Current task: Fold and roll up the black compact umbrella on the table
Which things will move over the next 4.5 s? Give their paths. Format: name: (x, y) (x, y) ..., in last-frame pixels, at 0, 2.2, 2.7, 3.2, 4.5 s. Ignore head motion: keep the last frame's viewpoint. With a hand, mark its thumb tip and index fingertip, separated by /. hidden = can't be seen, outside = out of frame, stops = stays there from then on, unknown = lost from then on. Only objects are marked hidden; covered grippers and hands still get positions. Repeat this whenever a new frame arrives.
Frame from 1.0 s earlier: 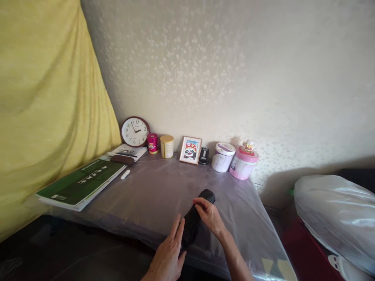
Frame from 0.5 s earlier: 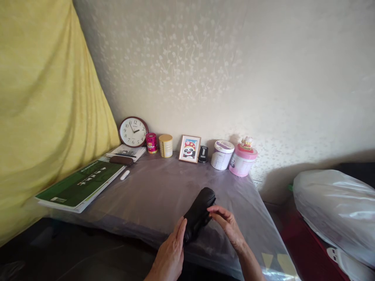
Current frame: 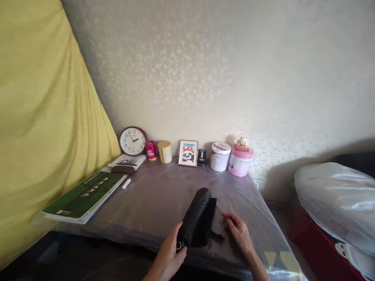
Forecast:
black compact umbrella: (197, 219) (208, 220) (191, 210) (197, 213) (195, 215)
left hand: (183, 247)/(184, 223) (189, 257)/(182, 251) (181, 236)/(180, 228) (175, 238)/(179, 211) unknown

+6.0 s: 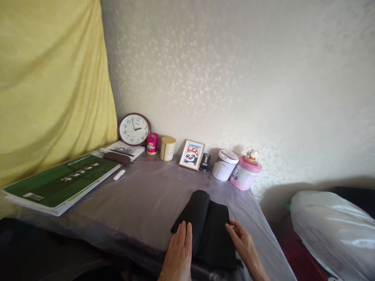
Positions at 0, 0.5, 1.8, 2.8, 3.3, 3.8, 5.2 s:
black compact umbrella: (203, 229) (201, 229) (196, 225) (200, 228) stops
left hand: (181, 270)/(189, 225) (180, 271)/(189, 226) (181, 246)/(193, 225) (181, 255)/(188, 223) (182, 257)/(187, 224) (181, 257)/(187, 224) (174, 255)/(183, 225)
right hand: (226, 225)/(225, 224) (207, 205)/(205, 203) (194, 210)/(189, 207) (227, 209)/(223, 212) (224, 205)/(223, 213) unknown

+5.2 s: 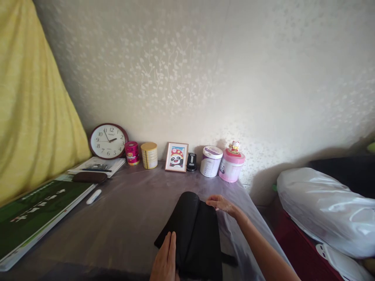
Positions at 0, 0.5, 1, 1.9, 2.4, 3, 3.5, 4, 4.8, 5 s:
black compact umbrella: (192, 234) (192, 235) (193, 235) (190, 233) (184, 235) (182, 239) (184, 234) (185, 231) (186, 232) (187, 229)
left hand: (167, 271)/(174, 234) (167, 269)/(175, 233) (170, 268)/(174, 233) (172, 271)/(175, 233) (172, 273)/(172, 234) (170, 266)/(168, 241) (169, 278)/(180, 234) (165, 274)/(179, 233) (170, 276)/(175, 232) (170, 273)/(174, 231)
right hand: (205, 203)/(208, 206) (209, 207)/(211, 209) (213, 208)/(218, 215) (207, 195)/(208, 206) (188, 193)/(189, 195) (179, 223)/(173, 219) (177, 214)/(171, 215) (190, 191)/(186, 191) (216, 200)/(212, 205) (211, 201)/(208, 208)

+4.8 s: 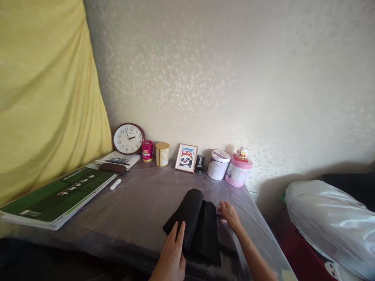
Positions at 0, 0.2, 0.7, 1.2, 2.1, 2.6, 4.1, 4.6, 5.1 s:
left hand: (177, 258)/(183, 222) (177, 255)/(182, 221) (175, 254)/(181, 222) (176, 257)/(182, 223) (177, 258)/(180, 226) (179, 253)/(184, 228) (169, 241)/(172, 217) (169, 239)/(174, 225) (176, 253)/(177, 220)
right hand: (221, 201)/(217, 205) (216, 201)/(213, 208) (218, 206)/(218, 214) (213, 210)/(214, 219) (187, 192)/(189, 191) (182, 200)/(180, 202) (215, 201)/(212, 200) unknown

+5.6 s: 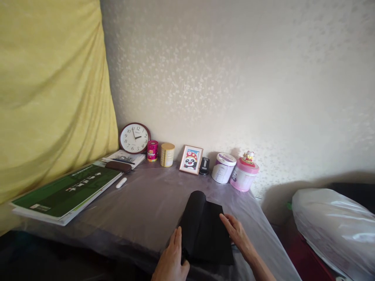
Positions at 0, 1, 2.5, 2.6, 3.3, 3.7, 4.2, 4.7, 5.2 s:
black compact umbrella: (200, 228) (192, 229) (197, 227) (197, 229) (197, 228) (194, 228) stops
left hand: (179, 263)/(179, 227) (180, 259)/(177, 231) (178, 259)/(187, 227) (179, 259)/(187, 227) (179, 258)/(185, 227) (179, 260)/(183, 228) (177, 257)/(180, 232) (185, 250)/(189, 230) (183, 255)/(187, 227)
right hand: (221, 216)/(219, 220) (187, 205)/(186, 209) unknown

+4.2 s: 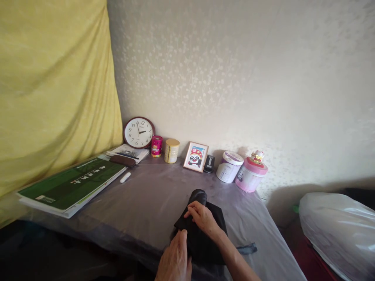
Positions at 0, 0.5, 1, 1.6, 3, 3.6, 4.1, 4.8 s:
left hand: (181, 257)/(184, 231) (190, 251)/(194, 230) (188, 255)/(191, 226) (191, 254)/(190, 223) (183, 262)/(188, 226) (188, 257)/(190, 223) (184, 258)/(185, 226) (185, 256)/(186, 226)
right hand: (190, 207)/(187, 210) (188, 216)/(184, 218) (193, 204)/(187, 207) (224, 199)/(220, 201) (195, 197)/(194, 197) (187, 212)/(184, 211) (193, 205)/(186, 207) (223, 203)/(219, 207)

